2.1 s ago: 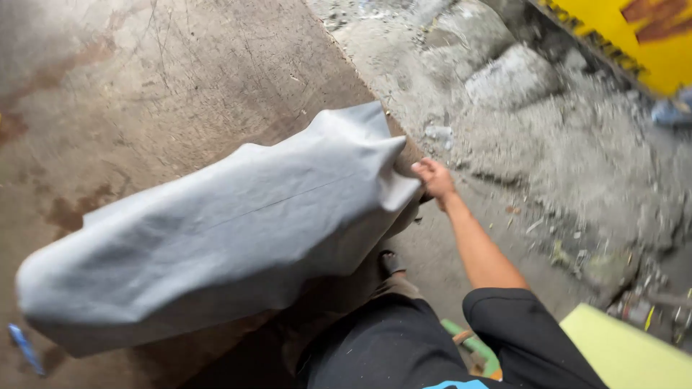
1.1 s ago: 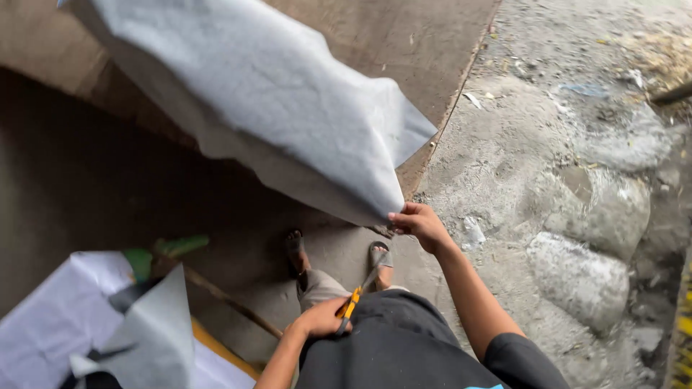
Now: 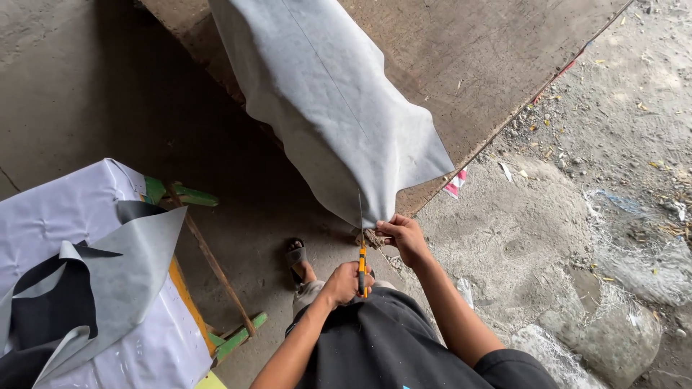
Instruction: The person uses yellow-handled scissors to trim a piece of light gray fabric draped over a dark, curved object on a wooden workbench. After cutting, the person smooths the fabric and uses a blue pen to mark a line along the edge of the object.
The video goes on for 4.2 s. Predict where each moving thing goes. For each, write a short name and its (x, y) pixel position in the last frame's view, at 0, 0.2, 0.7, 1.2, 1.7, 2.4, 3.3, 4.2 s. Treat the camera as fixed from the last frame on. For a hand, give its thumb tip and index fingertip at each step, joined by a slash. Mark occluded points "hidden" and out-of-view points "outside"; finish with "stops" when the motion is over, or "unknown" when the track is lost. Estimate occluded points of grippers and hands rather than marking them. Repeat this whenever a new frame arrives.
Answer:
large light gray fabric sheet: (330, 103) (330, 101) (322, 91) (313, 72) (317, 62) (329, 42) (332, 14) (310, 50)
yellow-handled scissors: (362, 255) (358, 255) (354, 234) (352, 185) (362, 163) (410, 128) (456, 92) (166, 74)
small gray and black fabric scrap: hidden hidden hidden hidden hidden (411, 194) (454, 231) (490, 82)
left hand: (376, 282)/(372, 278) (371, 279)/(366, 287) (357, 262)/(353, 264) (343, 218)/(340, 222) (349, 188)/(345, 192) (397, 146)/(385, 161) (442, 116)/(440, 119) (179, 100)/(175, 109)
right hand: (376, 224)/(382, 226) (379, 223)/(385, 225) (379, 224)/(384, 225) (378, 223)/(382, 222) (388, 218)/(396, 224) (418, 210)/(424, 222) (479, 240)/(484, 240) (342, 102)/(372, 81)

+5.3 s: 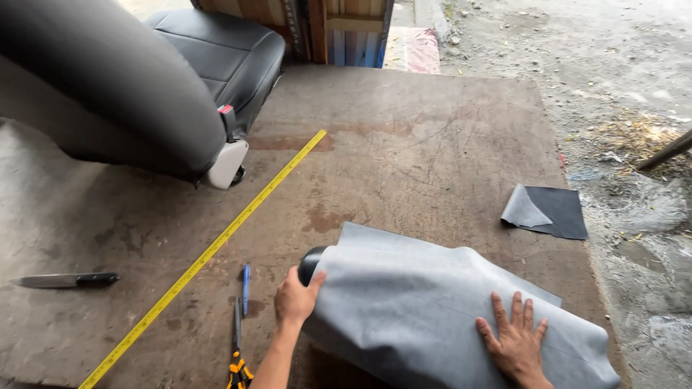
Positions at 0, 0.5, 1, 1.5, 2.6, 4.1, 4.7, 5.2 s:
large light gray fabric sheet: (449, 313) (435, 322) (394, 330) (391, 325) (322, 318) (320, 313) (324, 318) (337, 318)
black curved padded object: (310, 265) (292, 303) (281, 319) stops
left hand: (322, 272)/(302, 271) (308, 322)/(287, 304) (284, 351)/(282, 308) (288, 287)/(294, 291) (298, 283)/(304, 274) (292, 275)/(294, 278) (290, 273)/(292, 276) (292, 272)/(297, 269)
right hand: (480, 320)/(494, 292) (436, 314)/(457, 292) (328, 319)/(356, 296) (322, 327)/(349, 299) (295, 328)/(315, 322) (269, 357)/(290, 326) (271, 354)/(289, 325) (292, 342)/(288, 325)

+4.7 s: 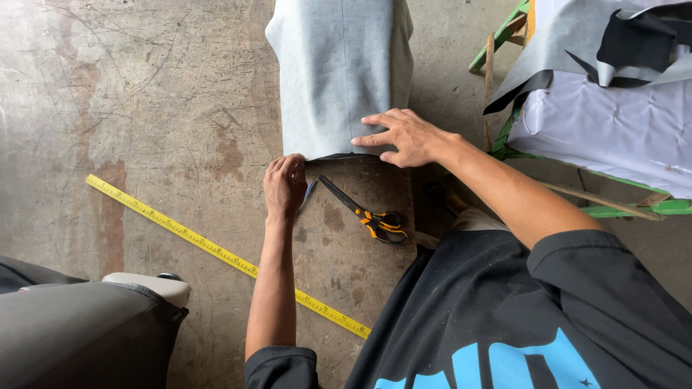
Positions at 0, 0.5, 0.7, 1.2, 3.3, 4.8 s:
large light gray fabric sheet: (344, 73) (343, 71) (341, 75) (345, 46) outside outside
blue pen: (309, 192) (309, 192) (306, 190) (303, 234) hidden hidden
left hand: (300, 163)/(303, 158) (299, 174)/(295, 169) (306, 202)/(294, 196) (318, 240)/(307, 238) unknown
right hand: (383, 157)/(354, 142) (369, 133)/(355, 143) (371, 131)/(356, 141) (374, 125)/(356, 139) outside outside

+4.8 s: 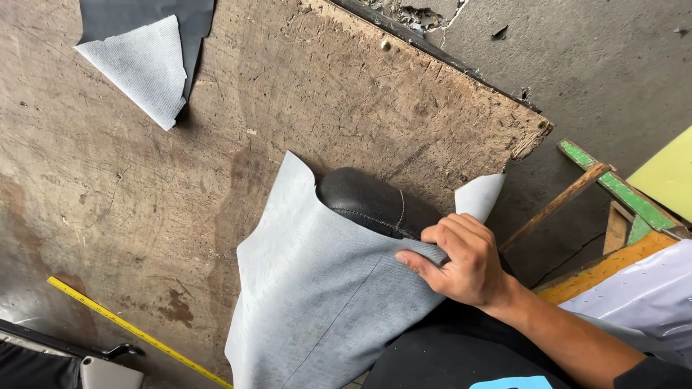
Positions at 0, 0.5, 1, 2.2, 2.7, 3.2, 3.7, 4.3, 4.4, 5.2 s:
large light gray fabric sheet: (324, 292) (315, 318) (316, 312) (301, 364) (306, 350) (308, 338) (302, 346) (301, 346) (300, 346) (294, 378)
right hand: (399, 252)/(425, 245) (394, 260)/(375, 259) (389, 301)/(373, 268) (367, 300)/(370, 272) (384, 231)/(401, 214) (401, 200)/(410, 185) (399, 213)/(406, 199) (408, 246)/(410, 226) (420, 256)/(423, 239) (417, 334)/(395, 316)

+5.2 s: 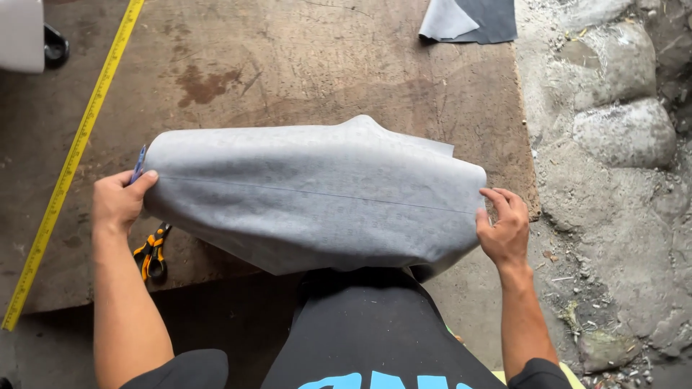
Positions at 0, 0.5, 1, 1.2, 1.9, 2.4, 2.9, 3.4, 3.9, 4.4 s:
large light gray fabric sheet: (319, 194) (337, 190) (338, 180) (321, 184) (332, 193) (340, 192) (315, 180) (297, 166) (317, 171) (319, 168)
yellow-handled scissors: (155, 246) (155, 246) (152, 233) (122, 259) (410, 191) (368, 197) stops
blue pen: (138, 164) (85, 183) (158, 236) (128, 267) (418, 204) (280, 249) (253, 226) (221, 214) (450, 217) (459, 223)
left hand: (154, 175)/(151, 176) (102, 187)/(104, 200) (171, 238)/(151, 243) (139, 260)/(135, 267) (432, 204)/(402, 212) (296, 242)/(292, 251) (269, 220)/(267, 231) (231, 209)/(220, 212) (446, 231)/(458, 201) (461, 215)/(464, 218)
right hand: (481, 212)/(483, 190) (427, 208)/(429, 193) (438, 203)/(432, 186) (426, 201)/(427, 181) (433, 207)/(439, 190) (491, 193)/(490, 180) (459, 214)/(470, 193) (444, 214)/(448, 206) (444, 174)/(431, 181) (446, 183)/(436, 188)

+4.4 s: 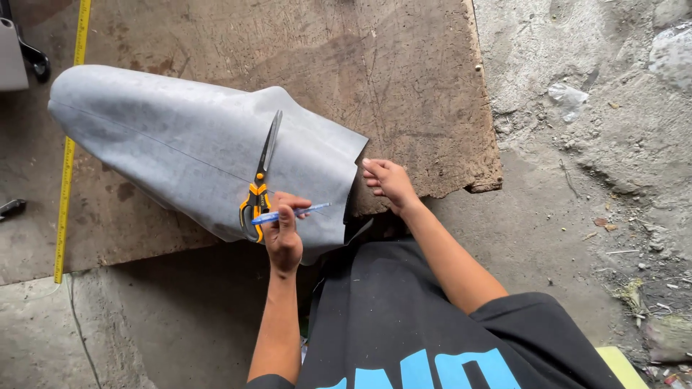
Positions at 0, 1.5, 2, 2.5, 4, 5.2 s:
large light gray fabric sheet: (211, 157) (210, 153) (223, 134) (219, 133) (217, 124) (225, 122)
blue pen: (290, 213) (300, 187) (281, 183) (325, 183) (317, 148) (326, 140)
left hand: (280, 206)/(310, 206) (310, 182)/(311, 168) (278, 185)/(282, 166) (340, 183)/(334, 165) (332, 141)/(333, 145) (343, 138)/(345, 144)
right hand: (360, 160)/(365, 164) (346, 161)/(354, 149) (330, 149)/(326, 122) (364, 140)/(361, 130) (345, 167)/(353, 167) (343, 166)/(349, 165)

